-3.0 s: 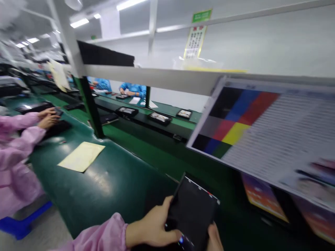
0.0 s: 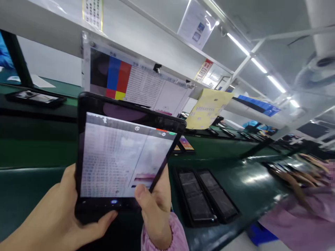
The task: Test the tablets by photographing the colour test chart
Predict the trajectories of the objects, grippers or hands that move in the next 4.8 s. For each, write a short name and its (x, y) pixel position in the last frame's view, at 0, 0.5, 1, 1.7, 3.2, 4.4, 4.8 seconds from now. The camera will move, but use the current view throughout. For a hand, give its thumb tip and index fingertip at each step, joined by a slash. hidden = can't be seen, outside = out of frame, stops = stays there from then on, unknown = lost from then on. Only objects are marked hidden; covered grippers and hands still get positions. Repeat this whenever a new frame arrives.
black tablet: (125, 157) (131, 157) (132, 156) (131, 155) (132, 154) (67, 242) (76, 219)
right hand: (139, 181)/(146, 149) (139, 179)/(158, 144) (140, 178)/(153, 145) (143, 173)/(151, 145) (141, 172)/(152, 145) (145, 180)/(148, 174) (142, 181)/(148, 172)

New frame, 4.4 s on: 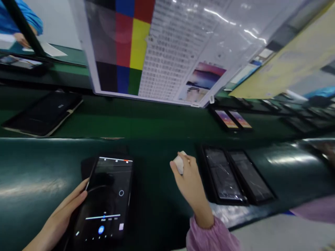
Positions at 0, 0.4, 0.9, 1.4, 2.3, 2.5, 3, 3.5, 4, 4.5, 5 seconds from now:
black tablet: (104, 201) (109, 178) stops
small white pad: (180, 163) (173, 158) (141, 143) (139, 143) (141, 141) (141, 142) (140, 142) (136, 144) stops
left hand: (84, 186)/(90, 178) (70, 175)/(80, 158) outside unknown
right hand: (171, 160)/(173, 153) (166, 159)/(173, 151) (138, 146)/(140, 139) (139, 146)/(137, 139) (142, 146)/(138, 138) (141, 146)/(137, 138) (141, 146)/(137, 138) (136, 149)/(133, 141) (135, 150)/(131, 143) stops

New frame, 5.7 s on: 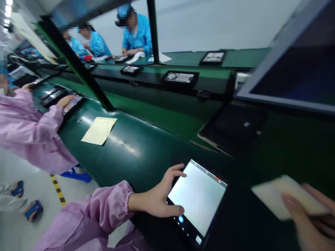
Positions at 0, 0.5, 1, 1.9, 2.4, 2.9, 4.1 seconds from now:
left hand: (184, 215)/(186, 177) (183, 180)/(181, 155) (187, 172)/(184, 152) (181, 175)/(181, 158) (183, 181)/(183, 159) stops

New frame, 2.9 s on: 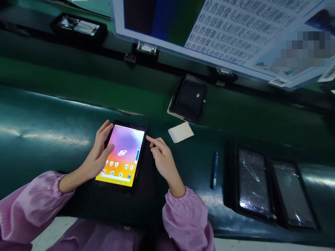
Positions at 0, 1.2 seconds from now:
right hand: (153, 148)/(144, 136) (145, 149)/(145, 132)

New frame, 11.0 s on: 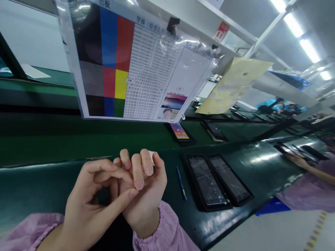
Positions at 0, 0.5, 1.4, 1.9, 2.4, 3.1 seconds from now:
left hand: (130, 184)/(114, 171) (128, 186)/(111, 174) (129, 190)/(114, 182) (128, 184)/(114, 188) (130, 183)/(123, 191) (122, 189)/(100, 179)
right hand: (157, 152)/(148, 177) (154, 154)/(146, 181) (150, 155)/(141, 182) (151, 156)/(141, 187) (164, 164)/(151, 200) (136, 168)/(140, 171)

